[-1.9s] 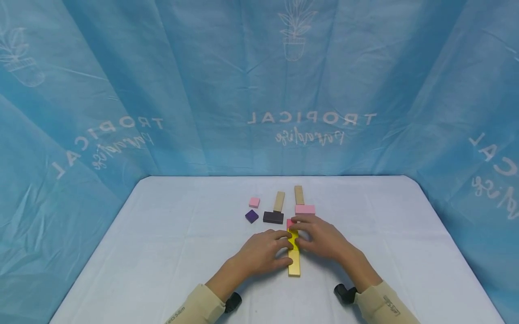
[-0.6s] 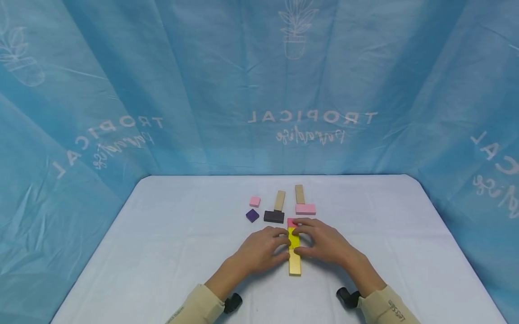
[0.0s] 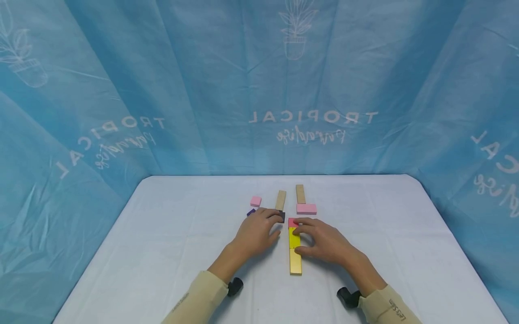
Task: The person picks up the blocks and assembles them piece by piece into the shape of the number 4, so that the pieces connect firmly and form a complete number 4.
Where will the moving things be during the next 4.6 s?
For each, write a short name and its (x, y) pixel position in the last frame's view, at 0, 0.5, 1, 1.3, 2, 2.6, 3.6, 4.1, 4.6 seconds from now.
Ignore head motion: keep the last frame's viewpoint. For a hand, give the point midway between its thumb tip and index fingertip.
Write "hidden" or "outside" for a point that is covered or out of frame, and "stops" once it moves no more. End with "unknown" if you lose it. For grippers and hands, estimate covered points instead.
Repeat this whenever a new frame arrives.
left hand: (275, 225) (270, 216) (271, 217) (271, 217) (274, 221) (274, 222) (281, 229) (285, 238) (288, 241)

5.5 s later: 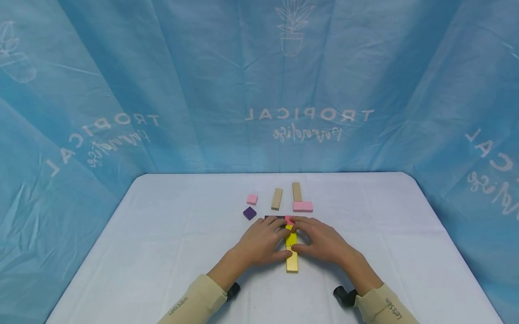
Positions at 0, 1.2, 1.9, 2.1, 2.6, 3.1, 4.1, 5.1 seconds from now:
right hand: (285, 240) (285, 241) (289, 232) (293, 228) (298, 221) (299, 213) stops

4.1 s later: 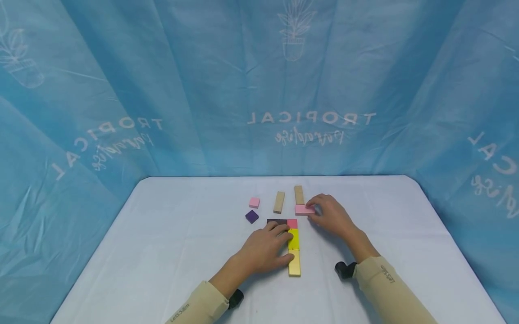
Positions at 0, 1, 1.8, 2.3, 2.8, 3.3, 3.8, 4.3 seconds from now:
long pink rectangular block: (305, 210) (305, 213) (308, 215) (308, 218) (308, 222) stops
right hand: (301, 212) (301, 214) (302, 216) (303, 220) (303, 223) stops

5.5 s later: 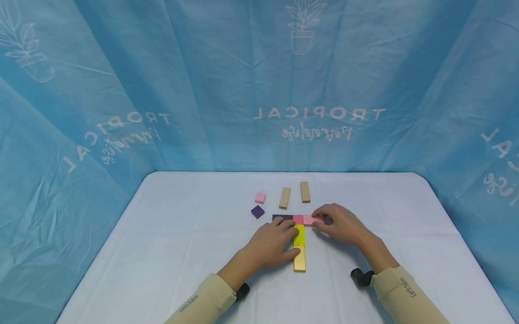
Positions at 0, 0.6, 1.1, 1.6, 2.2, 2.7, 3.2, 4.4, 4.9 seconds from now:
light wooden rectangular block: (305, 192) (305, 192) (305, 192) (305, 192) (305, 192) (305, 192) (304, 192) (300, 197) (298, 199)
right hand: (306, 221) (307, 212) (308, 202) (305, 195) (301, 191) (299, 195) (299, 196) (294, 201) (292, 204)

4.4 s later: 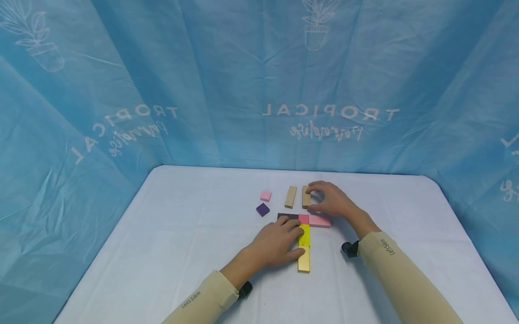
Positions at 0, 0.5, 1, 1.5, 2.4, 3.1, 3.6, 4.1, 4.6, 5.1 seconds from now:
right hand: (301, 201) (299, 204) (297, 203) (297, 202) (296, 204) (297, 209) (296, 220) (296, 225) stops

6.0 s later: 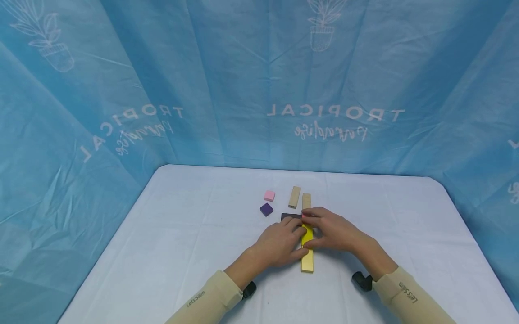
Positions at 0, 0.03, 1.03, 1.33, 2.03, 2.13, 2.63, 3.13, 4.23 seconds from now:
small purple square block: (266, 210) (266, 210) (266, 210) (266, 210) (266, 210) (266, 210) (266, 210) (269, 210) (276, 215)
left hand: (300, 239) (301, 239) (294, 224) (285, 220) (268, 211) (267, 210) (264, 209) (264, 208) (271, 215)

